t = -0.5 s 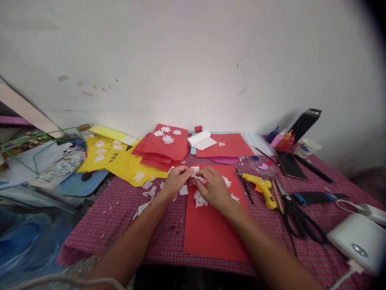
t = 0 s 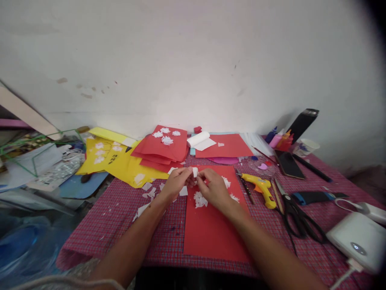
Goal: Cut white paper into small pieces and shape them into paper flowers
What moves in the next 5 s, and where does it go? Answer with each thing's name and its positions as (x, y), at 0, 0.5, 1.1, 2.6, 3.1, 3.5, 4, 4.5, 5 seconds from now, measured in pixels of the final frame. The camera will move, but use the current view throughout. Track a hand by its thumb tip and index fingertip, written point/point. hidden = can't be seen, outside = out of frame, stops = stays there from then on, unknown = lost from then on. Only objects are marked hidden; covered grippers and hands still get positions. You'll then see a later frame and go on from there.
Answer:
small white paper square: (195, 172) (196, 172) (197, 176) (197, 175) (195, 174) (184, 172) stops
left hand: (193, 169)/(193, 178) (197, 177)/(195, 180) (194, 179)/(193, 182) (195, 175)/(195, 172) (192, 173)/(192, 173) (184, 176)/(185, 178) (181, 193)/(183, 191) (180, 192)/(181, 194) (181, 189)/(182, 191)
right hand: (199, 178)/(198, 182) (200, 178)/(198, 183) (201, 175)/(202, 173) (202, 175)/(202, 176) (209, 169)/(207, 169) (207, 170)/(205, 171) (205, 173)/(202, 175) stops

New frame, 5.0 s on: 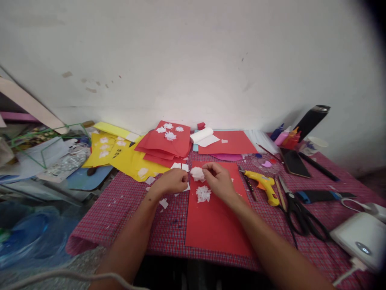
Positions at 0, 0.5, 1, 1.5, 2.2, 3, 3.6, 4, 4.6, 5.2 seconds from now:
small white paper square: (187, 187) (194, 174) (196, 172) (197, 170) stops
left hand: (183, 184)/(184, 186) (190, 172)/(189, 173) (191, 169)/(190, 169) (196, 174)/(194, 176) (196, 172)/(194, 174) (197, 174)/(198, 175) (197, 175)/(199, 176) (199, 175)/(198, 179) (198, 175)/(197, 177) (198, 178)/(200, 176)
right hand: (205, 170)/(203, 172) (199, 175)/(198, 173) (200, 172)/(204, 179) (202, 168)/(202, 177) (200, 175)/(200, 177) (203, 179)/(202, 183) (202, 177)/(203, 183) (202, 178)/(204, 184) (202, 176)/(202, 178) (202, 172)/(204, 177)

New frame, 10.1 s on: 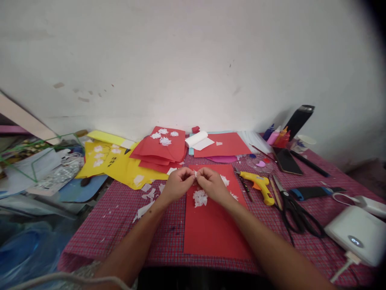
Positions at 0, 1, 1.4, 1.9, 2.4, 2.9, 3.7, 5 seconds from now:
left hand: (194, 176)/(193, 179) (193, 177)/(196, 179) (193, 177)/(195, 180) (192, 178)/(191, 182) (193, 176)/(190, 181) (194, 176)/(191, 182) (194, 174)/(192, 181) (188, 169)/(188, 174)

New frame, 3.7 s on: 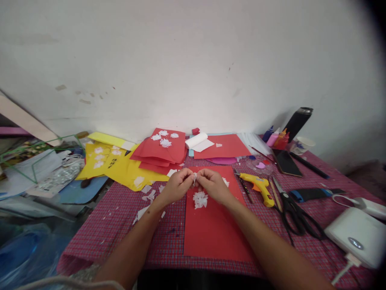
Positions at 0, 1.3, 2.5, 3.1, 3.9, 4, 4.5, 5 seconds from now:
small white paper square: (195, 176) (192, 174) (197, 173) (196, 175) (195, 175) (195, 175) (189, 171) (186, 168)
left hand: (194, 176)/(192, 182) (188, 171)/(188, 176) (192, 175)/(192, 180) (195, 177)/(194, 175) (192, 173)/(192, 176) (191, 173)/(192, 176) (188, 171)/(189, 173) (184, 168)/(187, 170)
right hand: (197, 177)/(198, 183) (198, 182)/(198, 183) (202, 175)/(201, 179) (200, 177)/(199, 182) (203, 176)/(201, 180) (204, 176)/(202, 179) (208, 173)/(206, 178) (202, 179)/(198, 179)

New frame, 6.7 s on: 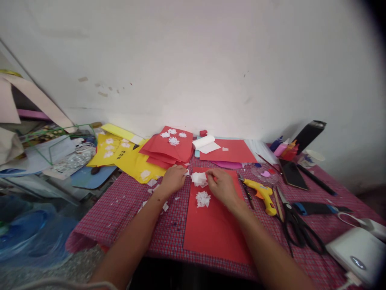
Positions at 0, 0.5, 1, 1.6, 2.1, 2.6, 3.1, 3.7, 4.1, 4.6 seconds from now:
small white paper square: (188, 171) (191, 168) (198, 174) (200, 175) (198, 176) (202, 173) stops
right hand: (210, 175)/(205, 177) (209, 174)/(204, 173) (206, 180)/(203, 176) (208, 175)/(207, 178) (202, 180)/(201, 182) (202, 179)/(203, 182) stops

